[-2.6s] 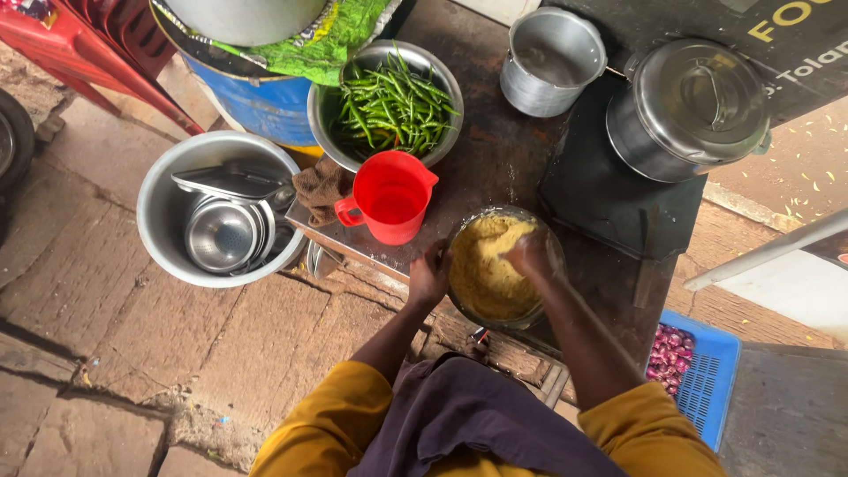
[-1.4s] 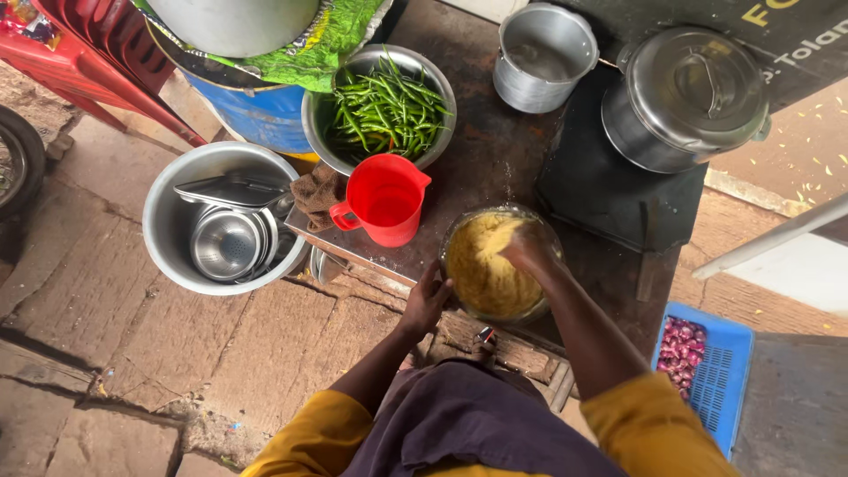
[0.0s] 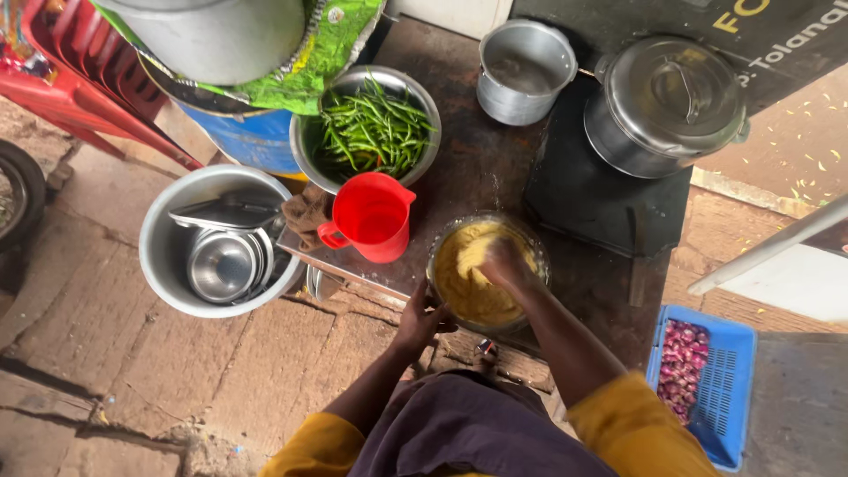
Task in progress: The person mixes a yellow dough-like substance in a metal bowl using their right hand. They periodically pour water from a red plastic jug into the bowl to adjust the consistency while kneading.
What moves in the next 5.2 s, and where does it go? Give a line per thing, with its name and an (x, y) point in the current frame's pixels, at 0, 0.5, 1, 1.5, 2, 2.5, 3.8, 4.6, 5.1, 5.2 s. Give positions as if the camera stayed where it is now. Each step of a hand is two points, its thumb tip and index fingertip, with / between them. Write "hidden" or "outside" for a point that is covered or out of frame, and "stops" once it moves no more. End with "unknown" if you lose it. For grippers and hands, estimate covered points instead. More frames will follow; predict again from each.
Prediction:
yellow dough: (480, 273) (482, 269) (479, 276) (480, 277) (479, 262) (483, 253) (484, 259) (480, 268) (482, 268) (484, 258)
left hand: (446, 308)/(428, 277) (444, 296)/(438, 273) (451, 305)/(433, 276) (450, 295)/(432, 277) (448, 291)/(436, 272) (451, 291)/(445, 277) (451, 293)/(438, 278) (450, 299)/(434, 283) (450, 300)/(441, 291) (451, 298)/(443, 288)
right hand: (480, 274)/(484, 271) (478, 280)/(479, 279) (483, 285)/(486, 284) (489, 263)/(488, 261) (481, 270)/(476, 268) (482, 277)/(481, 273) (499, 268)/(486, 249) (484, 255)/(484, 247) (472, 266)/(468, 258) (470, 276)/(466, 268)

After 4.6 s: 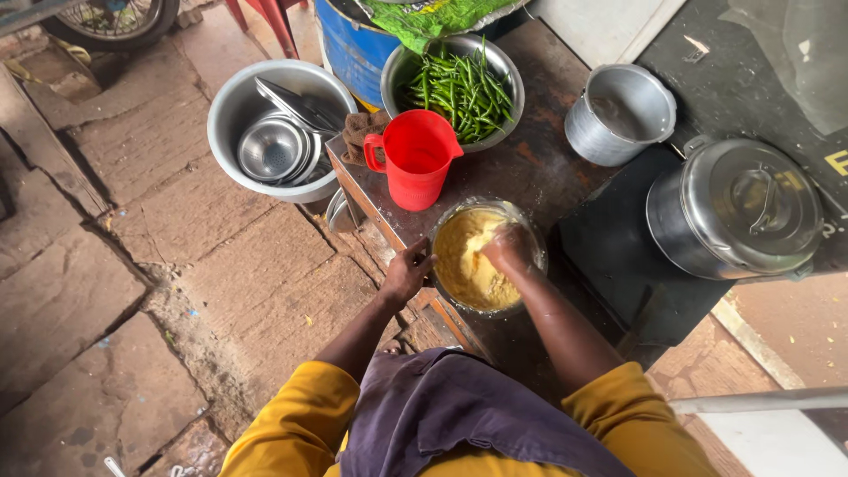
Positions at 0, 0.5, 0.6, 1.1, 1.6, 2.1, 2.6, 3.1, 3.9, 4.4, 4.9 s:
right hand: (487, 248)/(491, 243) (472, 254)/(473, 246) (465, 261)/(466, 254) (462, 265)/(459, 260) (492, 246)/(499, 229) (504, 252)/(509, 239) (495, 257)/(510, 256) (494, 260)/(493, 252) (491, 254)/(487, 244) (500, 262)/(503, 254) (493, 252)/(501, 250)

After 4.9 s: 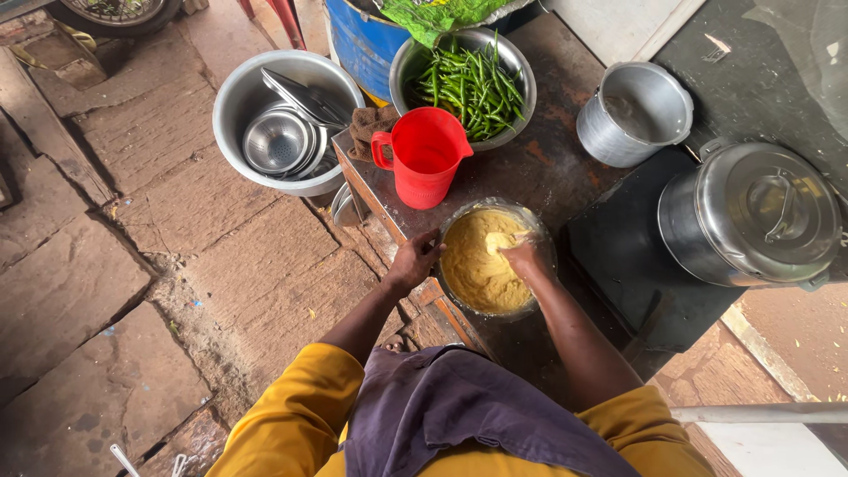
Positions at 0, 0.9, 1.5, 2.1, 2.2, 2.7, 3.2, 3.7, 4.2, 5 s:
right hand: (502, 250)/(509, 248) (498, 259)/(493, 257) (481, 253)/(492, 250) (486, 251)/(492, 249) (491, 247)/(496, 246) (497, 260)/(500, 249) (483, 260)/(481, 250) (481, 271)/(479, 256) (495, 253)/(504, 263) (488, 252)/(494, 262)

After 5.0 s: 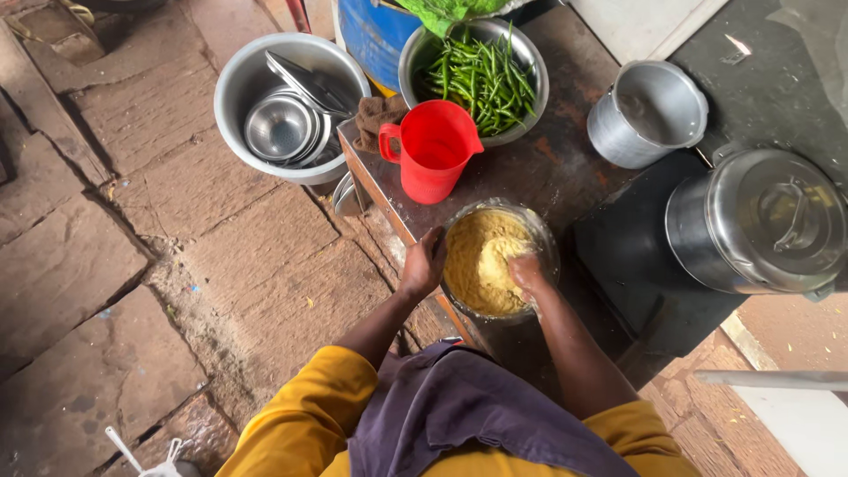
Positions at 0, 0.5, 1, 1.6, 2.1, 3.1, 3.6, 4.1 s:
right hand: (494, 248)/(500, 259) (507, 255)/(519, 238) (508, 251)/(509, 259) (499, 256)/(505, 265) (507, 244)/(512, 253) (497, 248)/(488, 259) (484, 268)/(489, 260) (484, 259)/(488, 261)

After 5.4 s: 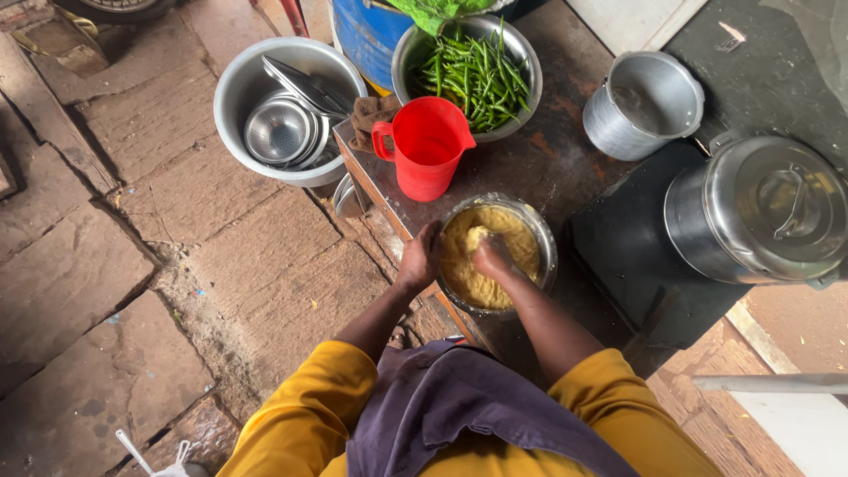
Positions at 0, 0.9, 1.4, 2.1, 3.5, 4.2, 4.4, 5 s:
right hand: (476, 251)/(478, 246) (507, 262)/(504, 253) (486, 267)/(486, 265) (480, 238)/(482, 235) (495, 241)/(483, 251) (517, 235)/(509, 228) (497, 238)/(512, 219) (481, 263)/(482, 261)

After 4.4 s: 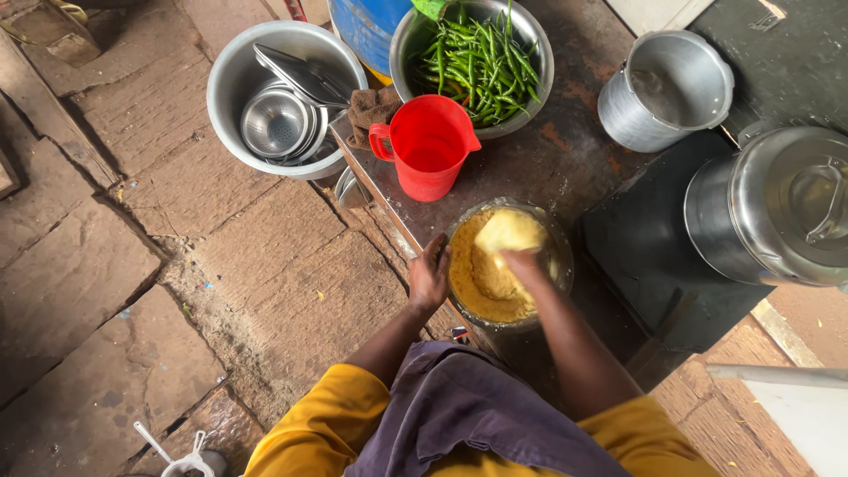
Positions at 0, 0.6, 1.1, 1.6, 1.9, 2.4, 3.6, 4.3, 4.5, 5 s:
right hand: (494, 242)/(509, 221) (478, 267)/(480, 264) (469, 249)/(473, 239) (460, 270)/(459, 253) (468, 240)/(473, 222) (484, 248)/(484, 225) (515, 236)/(495, 232) (494, 263)/(497, 263) (508, 238)/(508, 245) (463, 243)/(473, 231)

